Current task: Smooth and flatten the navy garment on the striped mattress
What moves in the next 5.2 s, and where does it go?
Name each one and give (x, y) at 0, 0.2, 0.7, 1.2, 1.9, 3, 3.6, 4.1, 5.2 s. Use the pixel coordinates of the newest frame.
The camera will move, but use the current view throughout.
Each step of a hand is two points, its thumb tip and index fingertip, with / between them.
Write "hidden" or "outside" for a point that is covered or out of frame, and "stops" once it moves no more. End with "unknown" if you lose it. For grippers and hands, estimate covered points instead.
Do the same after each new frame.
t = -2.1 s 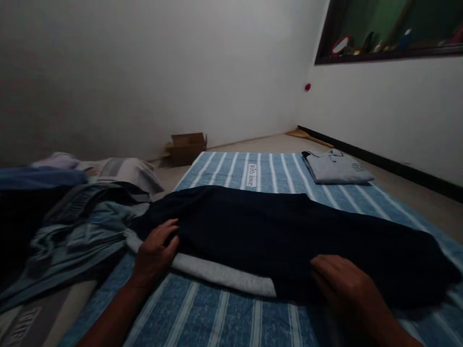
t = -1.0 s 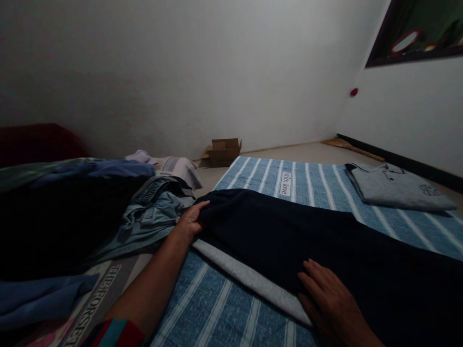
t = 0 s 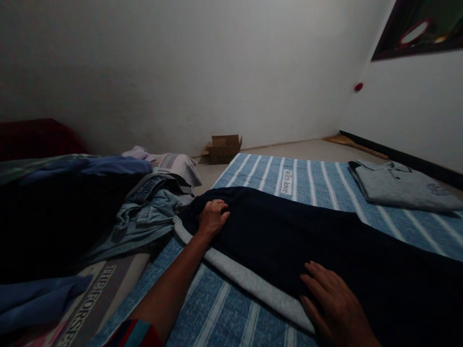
left hand: (227, 213)/(230, 210) (228, 213)/(230, 209) (228, 212)/(230, 210) (222, 206)/(224, 207) (226, 213)/(229, 211) (215, 198)/(218, 201) (195, 190)/(197, 192) (200, 200)/(197, 201) (191, 197)/(187, 196)
right hand: (307, 294)/(301, 279) (308, 296)/(301, 279) (307, 295)/(301, 279) (307, 294)/(301, 279) (308, 295)/(302, 279) (308, 295)/(302, 279) (308, 295)/(302, 279) (308, 295)/(302, 280) (335, 306)/(310, 299)

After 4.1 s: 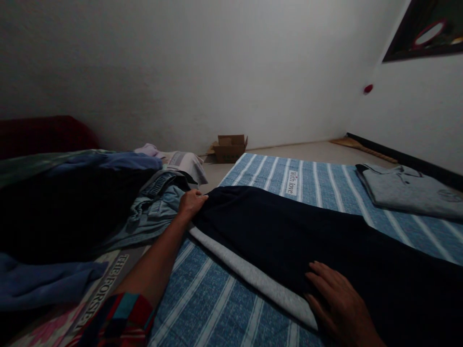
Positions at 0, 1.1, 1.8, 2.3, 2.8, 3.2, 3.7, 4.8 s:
left hand: (207, 196)/(204, 197) (199, 193)/(195, 192) (193, 208)/(189, 207) (192, 210)/(188, 207) (200, 208)/(197, 206) (198, 204)/(195, 207) (208, 208)/(206, 200) (225, 240)/(225, 227)
right hand: (311, 292)/(305, 277) (339, 303)/(314, 295) (332, 314)/(311, 314) (327, 319)/(310, 315) (319, 341)/(306, 312) (317, 340)/(302, 311) (314, 337)/(299, 315) (312, 332)/(299, 314)

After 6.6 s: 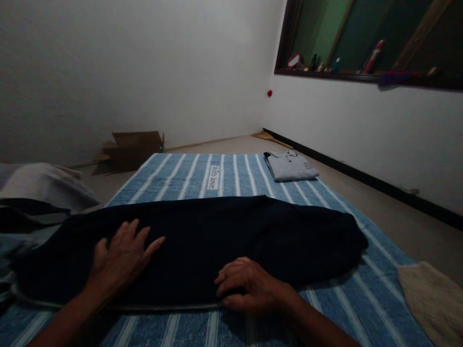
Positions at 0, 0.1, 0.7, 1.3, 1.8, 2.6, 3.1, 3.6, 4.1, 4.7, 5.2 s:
navy trousers with grey side stripe: (217, 243) (217, 243) (217, 243) (217, 243) (217, 243) (217, 243) (217, 243) (217, 243) (217, 243) (217, 233) (217, 233)
right hand: (224, 309)/(217, 303) (224, 309)/(217, 302) (297, 284)/(287, 273) (286, 277)/(276, 274) (297, 282)/(282, 277) (347, 271)/(326, 252) (351, 266)/(333, 246) (349, 262)/(331, 252) (352, 266)/(327, 250) (258, 197)/(254, 199) (263, 204)/(259, 207)

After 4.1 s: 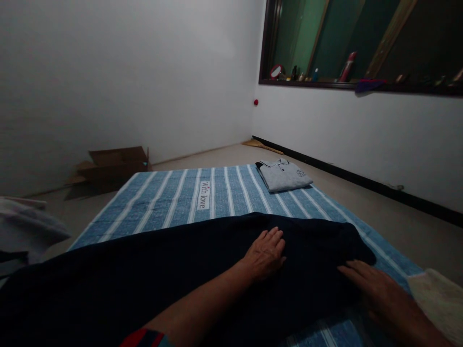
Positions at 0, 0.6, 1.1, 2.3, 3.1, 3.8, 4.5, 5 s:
navy trousers with grey side stripe: (211, 280) (211, 264) (212, 265) (212, 259) stops
left hand: (285, 260)/(284, 245) (284, 259)/(284, 245) (285, 258)/(283, 247) (288, 258)/(280, 234) (286, 257)/(281, 239) (285, 256)/(275, 236) stops
right hand: (365, 287)/(335, 269) (255, 215)/(251, 217) (261, 222)/(257, 226) (264, 210)/(258, 214) (261, 216)/(259, 215) (261, 214)/(258, 211) (263, 216)/(264, 218) (259, 213)/(262, 217)

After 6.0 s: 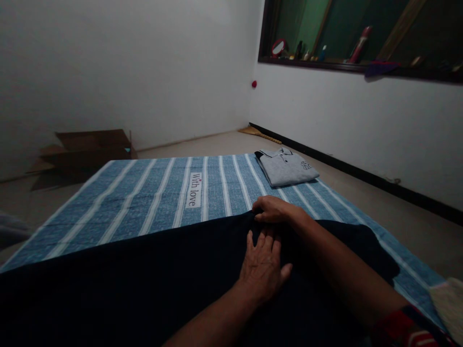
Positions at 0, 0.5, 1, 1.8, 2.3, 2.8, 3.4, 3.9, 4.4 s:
left hand: (293, 264)/(282, 234) (293, 265)/(282, 234) (293, 264)/(282, 236) (283, 251)/(264, 226) (273, 245)/(259, 222) (273, 245)/(258, 221) stops
right hand: (258, 219)/(253, 217) (258, 221)/(260, 220) (254, 218)/(262, 217) (252, 214)/(251, 210) (254, 213)/(257, 212) (254, 211)/(261, 214) (269, 217)/(277, 216) (310, 227)/(311, 219) (323, 230)/(328, 232)

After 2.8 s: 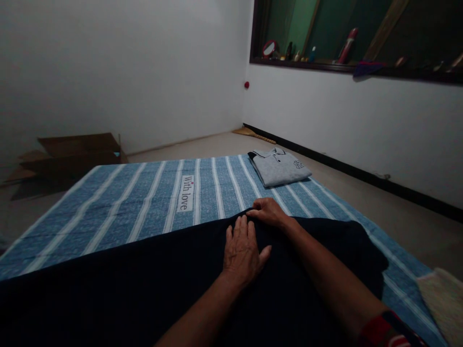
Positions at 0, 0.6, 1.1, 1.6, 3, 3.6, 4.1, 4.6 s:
left hand: (267, 246)/(252, 223) (266, 244)/(252, 221) (266, 244)/(252, 221) (266, 243)/(252, 221) (268, 243)/(252, 221) (269, 250)/(267, 233) (268, 251)/(268, 236) (269, 252)/(271, 242)
right hand: (248, 213)/(255, 215) (263, 218)/(271, 217) (303, 227)/(305, 219) (316, 228)/(321, 231) (284, 217)/(283, 214) (277, 253)/(270, 235) (292, 266)/(284, 263) (346, 321)/(338, 336)

